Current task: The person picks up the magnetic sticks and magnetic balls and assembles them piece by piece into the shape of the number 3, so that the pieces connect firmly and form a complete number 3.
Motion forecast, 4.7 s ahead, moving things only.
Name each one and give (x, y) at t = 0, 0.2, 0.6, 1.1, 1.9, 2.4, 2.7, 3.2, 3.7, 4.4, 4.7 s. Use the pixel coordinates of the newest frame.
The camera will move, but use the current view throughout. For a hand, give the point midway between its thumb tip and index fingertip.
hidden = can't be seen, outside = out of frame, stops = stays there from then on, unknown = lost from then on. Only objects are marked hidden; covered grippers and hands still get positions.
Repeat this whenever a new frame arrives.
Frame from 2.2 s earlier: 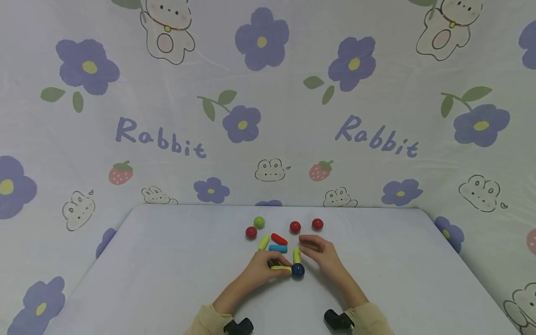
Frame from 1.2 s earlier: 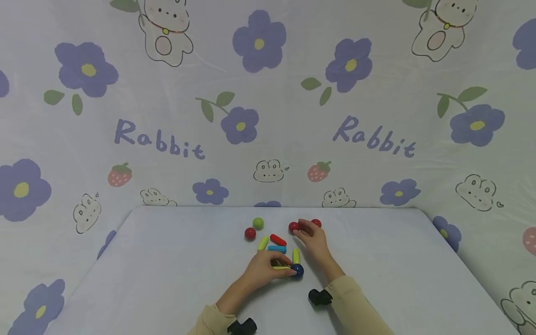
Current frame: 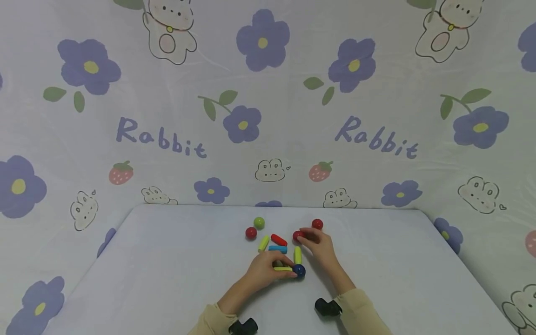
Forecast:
right hand: (301, 227) (302, 229) (301, 231) (301, 231) (301, 230) (290, 227) (286, 229) stops

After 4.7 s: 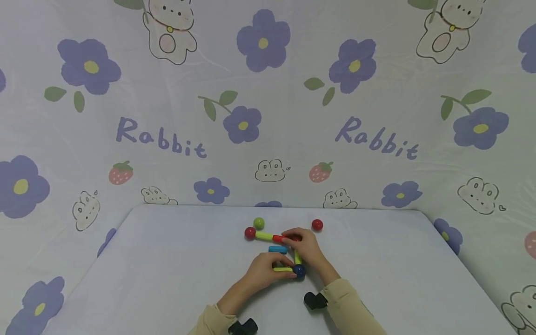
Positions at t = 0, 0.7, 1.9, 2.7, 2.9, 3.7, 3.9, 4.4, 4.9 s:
red magnetic stick: (281, 239) (280, 240) (281, 236) (288, 229) (290, 228) stops
right hand: (286, 230) (280, 230) (280, 225) (290, 216) (293, 215) (297, 218) stops

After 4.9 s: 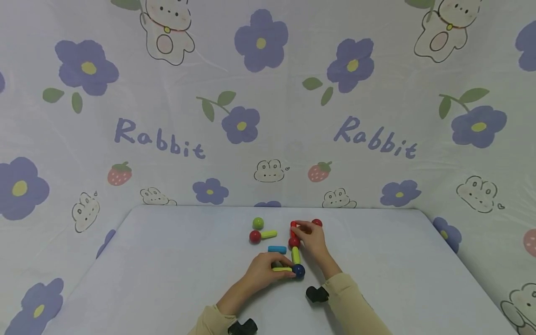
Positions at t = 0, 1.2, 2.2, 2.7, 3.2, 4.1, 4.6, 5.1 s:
red magnetic ball: (317, 223) (317, 223) (316, 222) (303, 218) (299, 217) (295, 216) stops
right hand: (296, 220) (308, 212) (317, 215) (307, 212) (304, 212) (299, 212) stops

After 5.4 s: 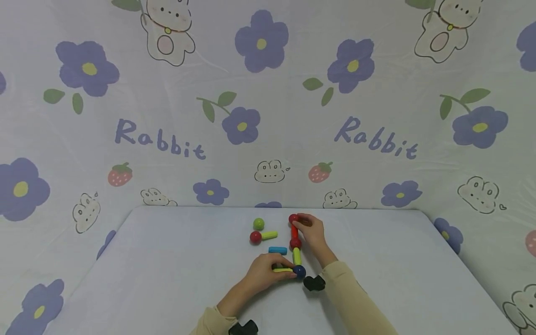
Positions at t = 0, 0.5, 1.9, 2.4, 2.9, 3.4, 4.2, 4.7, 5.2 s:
blue magnetic stick: (278, 250) (278, 250) (278, 250) (278, 250) (278, 250) (278, 233) (279, 221) stops
left hand: (298, 261) (298, 260) (286, 239) (283, 241) (283, 241) (282, 228) (283, 217) stops

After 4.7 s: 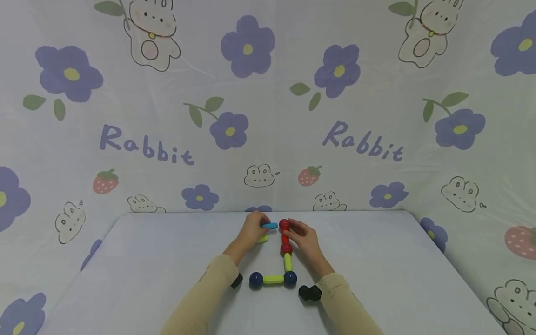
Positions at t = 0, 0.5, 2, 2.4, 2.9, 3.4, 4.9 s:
left hand: (274, 221) (275, 221) (258, 221) (259, 221) (261, 220) (264, 220) (260, 229)

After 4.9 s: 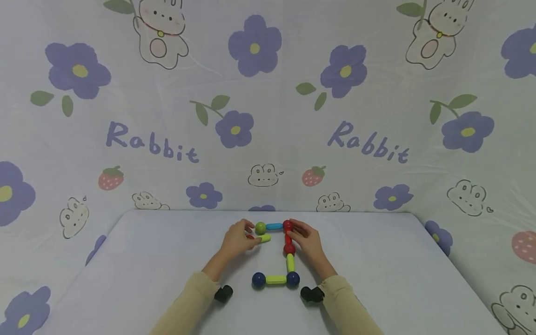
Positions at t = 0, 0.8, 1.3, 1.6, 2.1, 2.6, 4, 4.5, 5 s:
yellow magnetic stick: (264, 238) (260, 237) (260, 240) (260, 243) (264, 243) (263, 244) (273, 246) stops
left hand: (263, 228) (260, 233) (261, 234) (262, 235) (263, 238) (267, 239) (275, 240) (277, 241) (272, 240)

